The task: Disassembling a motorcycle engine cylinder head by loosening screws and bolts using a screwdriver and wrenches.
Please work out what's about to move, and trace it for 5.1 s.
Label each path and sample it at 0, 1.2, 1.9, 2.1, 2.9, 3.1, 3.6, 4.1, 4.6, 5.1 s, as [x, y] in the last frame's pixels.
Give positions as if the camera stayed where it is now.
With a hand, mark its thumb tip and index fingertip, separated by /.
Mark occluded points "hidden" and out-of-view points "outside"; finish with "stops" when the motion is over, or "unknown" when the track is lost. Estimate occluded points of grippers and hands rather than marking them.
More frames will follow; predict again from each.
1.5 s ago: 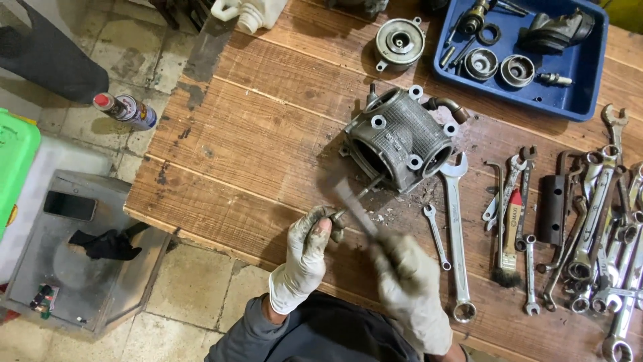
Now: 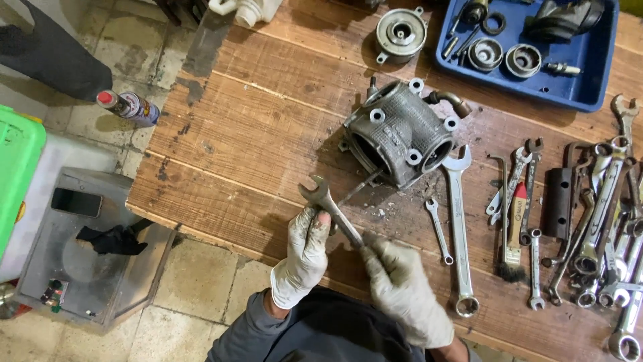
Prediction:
medium combination wrench: [352, 233] [359, 231] [352, 237] [378, 219] [390, 203] [355, 231] [375, 213] [351, 233] [481, 245] [480, 246]
long thin bolt: [351, 194] [353, 196] [350, 197] [344, 202] [346, 200] [351, 199] [342, 204] [346, 194] [356, 197] [352, 197]
left hand: [326, 226]/[322, 217] [320, 228]/[316, 212] [319, 231]/[316, 224] [317, 232]/[308, 217] [316, 218]/[330, 217] [312, 217]/[317, 224] [307, 220]/[323, 228] [311, 229]/[311, 221] [317, 223]/[324, 213] [320, 221]/[325, 217]
right hand: [365, 251]/[353, 239] [377, 244]/[368, 234] [370, 251]/[365, 246] [385, 243]/[384, 223] [391, 246]/[398, 226] [373, 252]/[373, 234] [373, 246]/[377, 227] [370, 255]/[370, 239] [454, 274]/[485, 247] [460, 271]/[487, 255]

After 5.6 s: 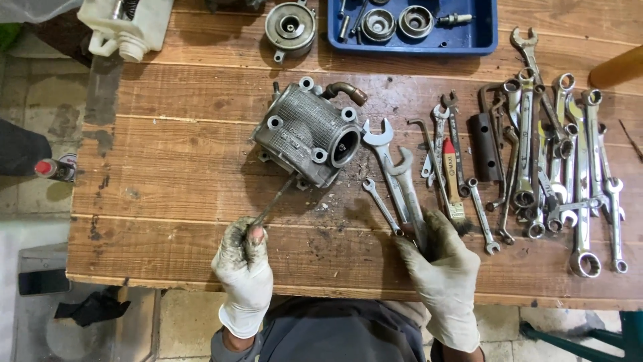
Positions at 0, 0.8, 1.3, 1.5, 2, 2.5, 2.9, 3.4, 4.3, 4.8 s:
medium combination wrench: [415, 213] [437, 217] [446, 221] [449, 223] [424, 220] [381, 220] [321, 230] [302, 222] [288, 212] [300, 203]
small combination wrench: [383, 207] [383, 207] [339, 211] [315, 212] [228, 219] [241, 223] [247, 228] [256, 233] [259, 232] [248, 235]
left hand: [256, 231]/[257, 225] [374, 245]/[396, 233] [396, 228]/[395, 232] [386, 230]/[381, 239] [222, 225]/[237, 217] [238, 226]/[248, 221] [231, 223]/[254, 226] [247, 230]/[262, 226] [248, 234]/[262, 225] [234, 235]/[253, 235]
right hand: [398, 240]/[424, 211] [416, 242]/[433, 218] [430, 248]/[450, 225] [436, 248]/[457, 226] [418, 245]/[431, 225] [379, 250]/[390, 226] [337, 261]/[335, 225] [315, 258]/[309, 221] [308, 254]/[306, 228] [311, 250]/[312, 219]

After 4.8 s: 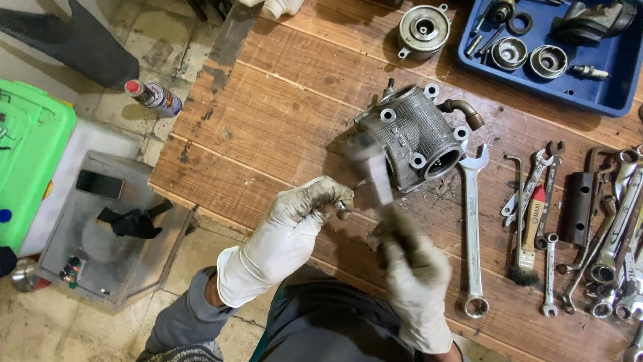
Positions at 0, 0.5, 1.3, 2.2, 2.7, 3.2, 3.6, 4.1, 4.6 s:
medium combination wrench: [385, 196] [352, 229] [345, 230] [378, 206] [413, 178] [444, 140] [440, 194] [382, 205] [363, 229]
small combination wrench: [341, 207] [334, 205] [328, 204] [315, 209] [319, 201] [353, 168] [351, 184] [340, 193] [341, 195]
long thin bolt: hidden [358, 185] [351, 185] [334, 197] [349, 190] [383, 164] [379, 163] [377, 163] [368, 176]
grey finned cylinder head: [409, 138] [409, 138] [409, 138] [409, 138] [398, 147] [421, 116] [404, 130] stops
left hand: [329, 202]/[350, 208] [326, 198]/[343, 205] [313, 197]/[333, 208] [299, 205]/[315, 204] [320, 205]/[326, 198] [353, 172]/[360, 174] [331, 175]/[351, 182] [318, 181]/[342, 187] [315, 191]/[335, 192]
right hand: [381, 243]/[392, 214] [363, 252]/[362, 223] [358, 256]/[356, 249] [367, 243]/[387, 214] [379, 192]/[421, 185] [401, 159]/[456, 137] [427, 214]/[414, 211] [394, 235]/[386, 218] [380, 242]/[371, 245]

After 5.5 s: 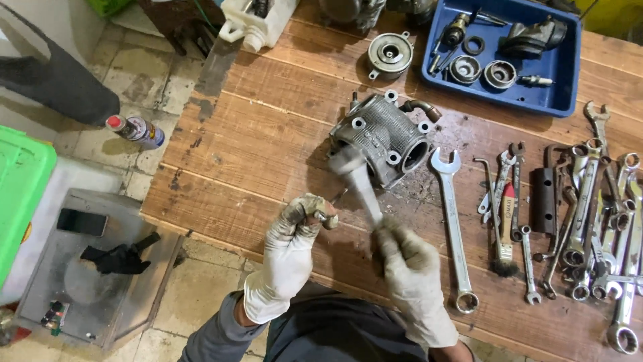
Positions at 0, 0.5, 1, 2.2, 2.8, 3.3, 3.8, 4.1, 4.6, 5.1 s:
medium combination wrench: [372, 208] [361, 220] [377, 216] [366, 231] [345, 240] [340, 245] [354, 226] [345, 233] [340, 242] [338, 241]
small combination wrench: [320, 216] [322, 221] [301, 216] [307, 210] [317, 221] [310, 231] [306, 227] [304, 229] [302, 230] [299, 233]
long thin bolt: [340, 195] [356, 182] [334, 198] hidden [343, 193] [341, 194] [348, 188] [345, 191] [337, 198] [338, 198]
left hand: [310, 220]/[318, 211] [312, 227]/[321, 218] [296, 223]/[307, 215] [305, 209]/[314, 204] [305, 212]/[313, 201] [300, 214]/[295, 207] [311, 227]/[316, 209] [310, 224]/[321, 213] [310, 228]/[320, 221] [308, 234]/[315, 223]
right hand: [372, 244]/[366, 250] [367, 249]/[364, 259] [383, 240]/[377, 229] [374, 251]/[367, 246] [355, 266]/[352, 248] [349, 270]/[341, 254] [362, 257]/[356, 242] [354, 257]/[347, 244] [353, 261]/[342, 258] [351, 260]/[339, 254]

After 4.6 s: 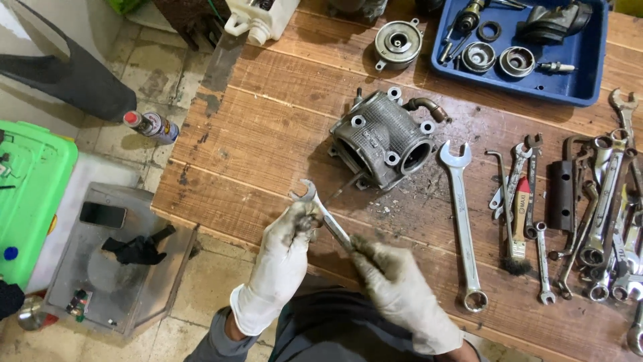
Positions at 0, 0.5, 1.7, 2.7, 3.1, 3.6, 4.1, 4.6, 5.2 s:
medium combination wrench: [342, 236] [339, 235] [342, 223] [336, 251] [459, 231] [430, 220] stops
small combination wrench: [303, 223] [301, 226] [298, 233] [270, 251] [260, 277] [301, 268] [378, 267] [384, 210] [493, 88]
long thin bolt: [339, 192] [340, 192] [338, 195] [318, 207] [315, 229] [362, 225] [460, 231] [495, 250] [596, 162]
short steel rocker shaft: hidden hidden hidden [347, 178] [354, 193] [405, 188] [517, 208] [567, 246] [625, 102]
left hand: [311, 222]/[322, 215] [310, 227]/[316, 217] [303, 231]/[312, 224] [282, 250]/[286, 242] [265, 260]/[280, 266] [322, 267]/[327, 261] [396, 263]/[402, 263] [396, 223]/[405, 233] [480, 114]/[478, 108]
right hand: [355, 255]/[345, 252] [352, 255]/[342, 248] [345, 250]/[334, 247] [351, 271]/[347, 270] [449, 273]/[470, 247] [427, 251]/[442, 217] [418, 244]/[410, 230] [455, 254]/[455, 235] [569, 191]/[561, 194]

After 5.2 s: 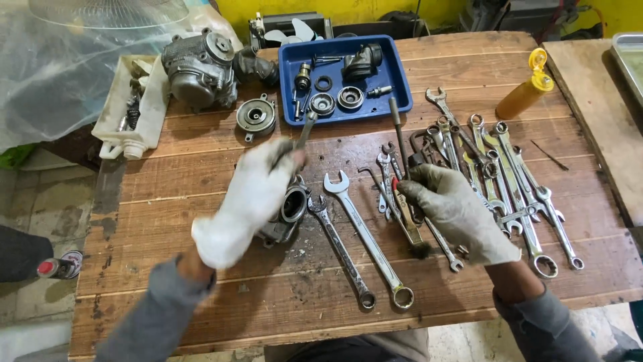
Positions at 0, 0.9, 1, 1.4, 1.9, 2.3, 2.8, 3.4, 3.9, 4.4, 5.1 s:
small combination wrench: [303, 136] [352, 108] [357, 111] stops
long thin bolt: [404, 156] [413, 119] [409, 116] [421, 118] [429, 106] [427, 112] [430, 106] [429, 108] [438, 100] [439, 96] [464, 145]
short steel rocker shaft: [395, 112] [397, 91] [390, 88] [398, 96] [402, 93] [403, 92] [402, 87] [394, 98] [399, 91] [401, 82] [383, 82]
left hand: [301, 158]/[305, 152] [362, 89]/[365, 75] [380, 96]/[386, 79] [393, 103]/[390, 95] [398, 100]/[390, 102] [401, 98]/[392, 97] [396, 89]/[395, 94] [391, 103]/[392, 112] [397, 93]/[390, 103] [398, 83]/[393, 94] [378, 94]/[366, 93]
right hand: [396, 184]/[401, 186] [419, 133]/[416, 137] [419, 131]/[415, 135] [439, 121]/[436, 132] [446, 114]/[451, 100] [447, 117]/[442, 127] [448, 108]/[452, 112] [452, 112]/[459, 103] [462, 104]/[471, 94] [457, 102]/[468, 90] [484, 156]/[481, 145]

